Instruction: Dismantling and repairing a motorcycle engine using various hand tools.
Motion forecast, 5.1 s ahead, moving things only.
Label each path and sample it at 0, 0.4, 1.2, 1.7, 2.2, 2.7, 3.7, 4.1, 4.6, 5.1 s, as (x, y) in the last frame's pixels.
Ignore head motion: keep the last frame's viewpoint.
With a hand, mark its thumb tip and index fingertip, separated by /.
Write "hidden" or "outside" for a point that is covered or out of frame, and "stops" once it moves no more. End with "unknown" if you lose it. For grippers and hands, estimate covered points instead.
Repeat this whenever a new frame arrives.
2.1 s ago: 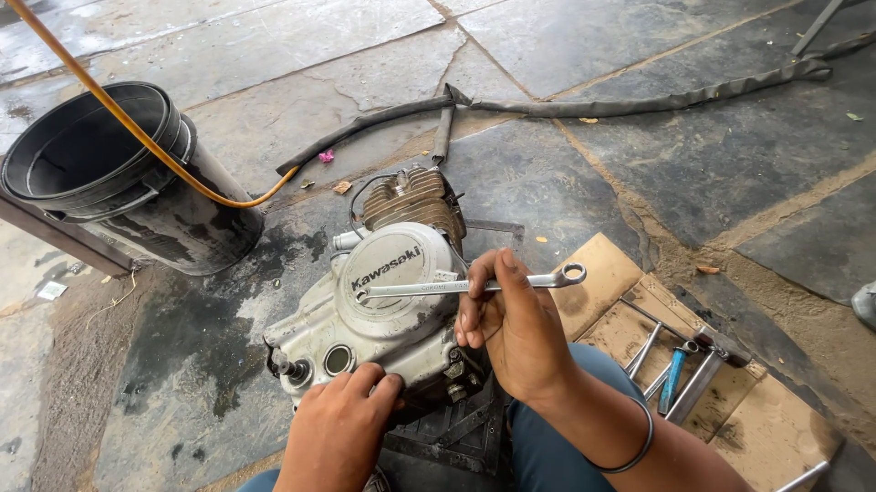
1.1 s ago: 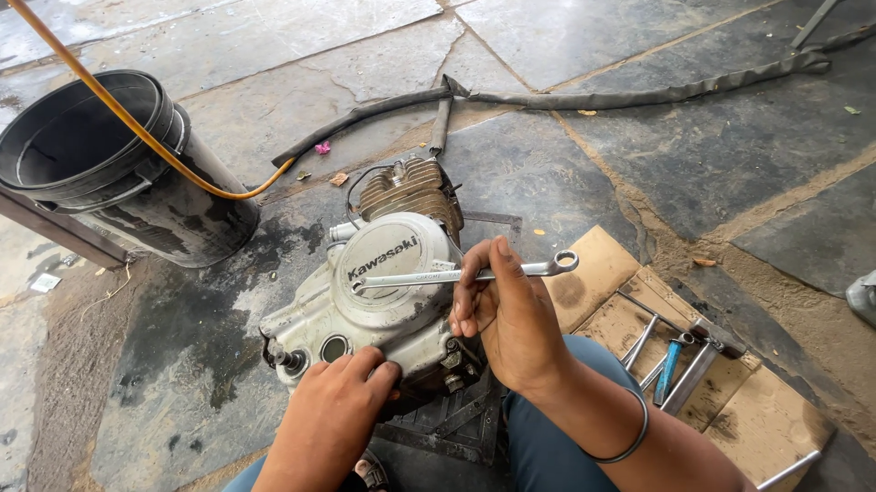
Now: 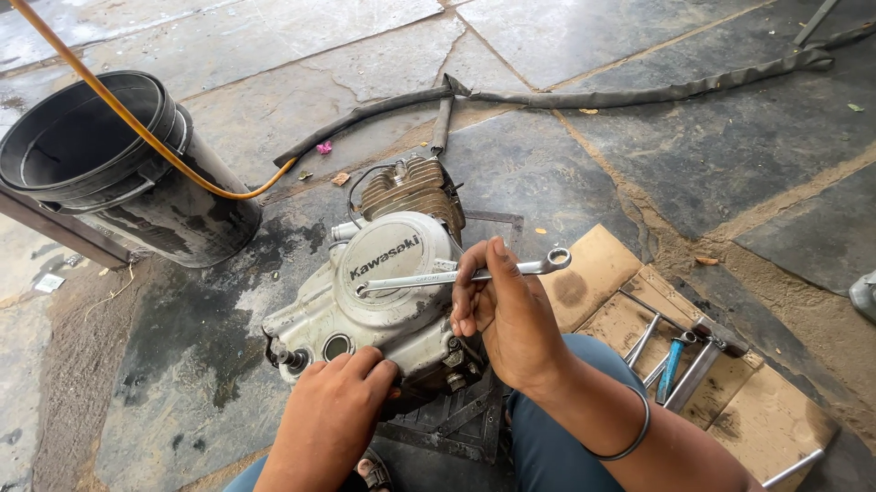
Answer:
silver double-ended ring spanner: (457, 276) (456, 277) (448, 285) (441, 288) (442, 287) (440, 289) stops
left hand: (384, 394)/(390, 374) (403, 394)/(393, 358) (402, 393)/(397, 361) (390, 396)/(398, 366) (394, 387)/(393, 365) (406, 394)/(384, 372) (389, 394)/(392, 369) (394, 391)/(389, 371) (406, 387)/(385, 381) (407, 379)/(387, 369)
right hand: (505, 244)/(465, 278) (502, 244)/(462, 279) (495, 251)/(456, 285) (489, 253)/(449, 286) (490, 252)/(450, 287) (489, 253)/(447, 288) (490, 256)/(447, 291) (493, 256)/(447, 292) (489, 256)/(442, 294) (486, 259)/(440, 296)

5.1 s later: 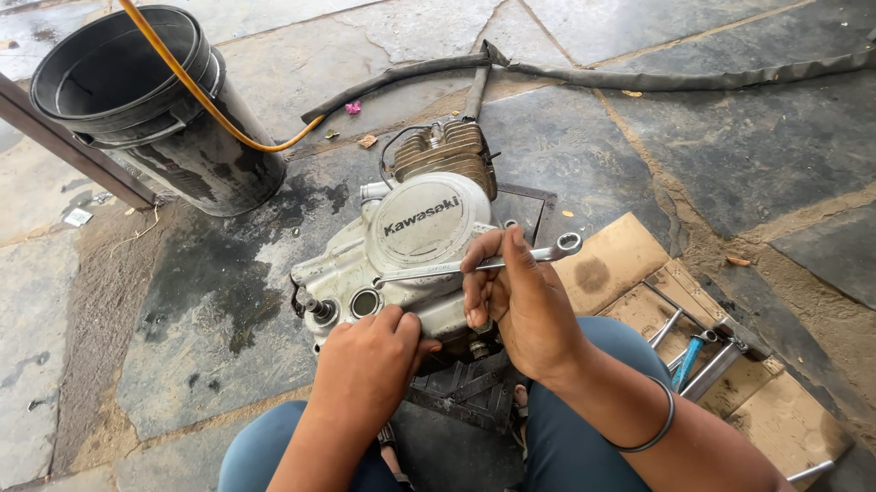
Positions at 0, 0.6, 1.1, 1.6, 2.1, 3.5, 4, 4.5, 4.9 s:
silver double-ended ring spanner: (471, 265) (473, 265) (469, 270) (469, 275) (467, 273) (464, 268) (460, 270) (446, 291) (440, 300)
left hand: (428, 347)/(408, 336) (431, 358)/(403, 343) (424, 372)/(406, 333) (414, 363)/(406, 339) (427, 358)/(401, 334) (430, 359)/(411, 342) (411, 359)/(412, 339) stops
right hand: (526, 233)/(473, 267) (529, 230)/(476, 264) (524, 234)/(473, 270) (527, 234)/(472, 271) (528, 234)/(474, 272) (520, 233)/(470, 267) (513, 236)/(466, 272) (489, 255)/(448, 287) (475, 263)/(438, 297)

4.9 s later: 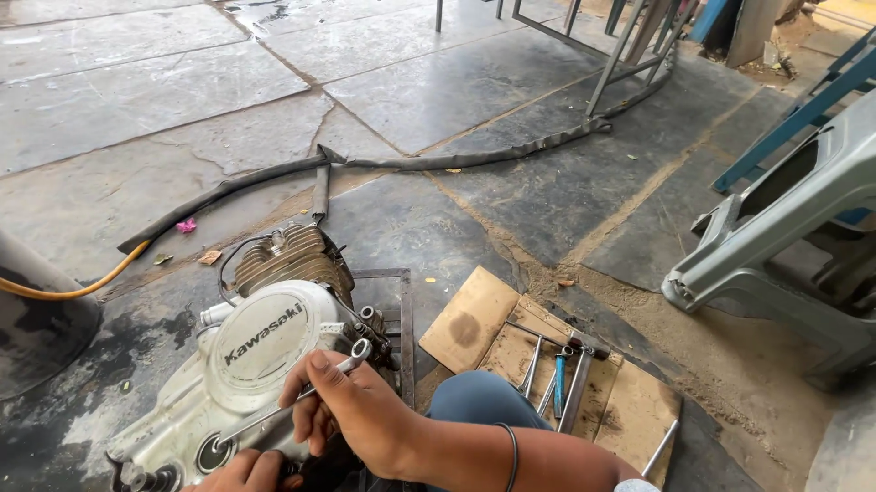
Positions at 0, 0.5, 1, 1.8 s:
left hand: (296, 476)/(276, 452) (293, 469)/(261, 454) (278, 468)/(259, 457) (277, 457)/(251, 454)

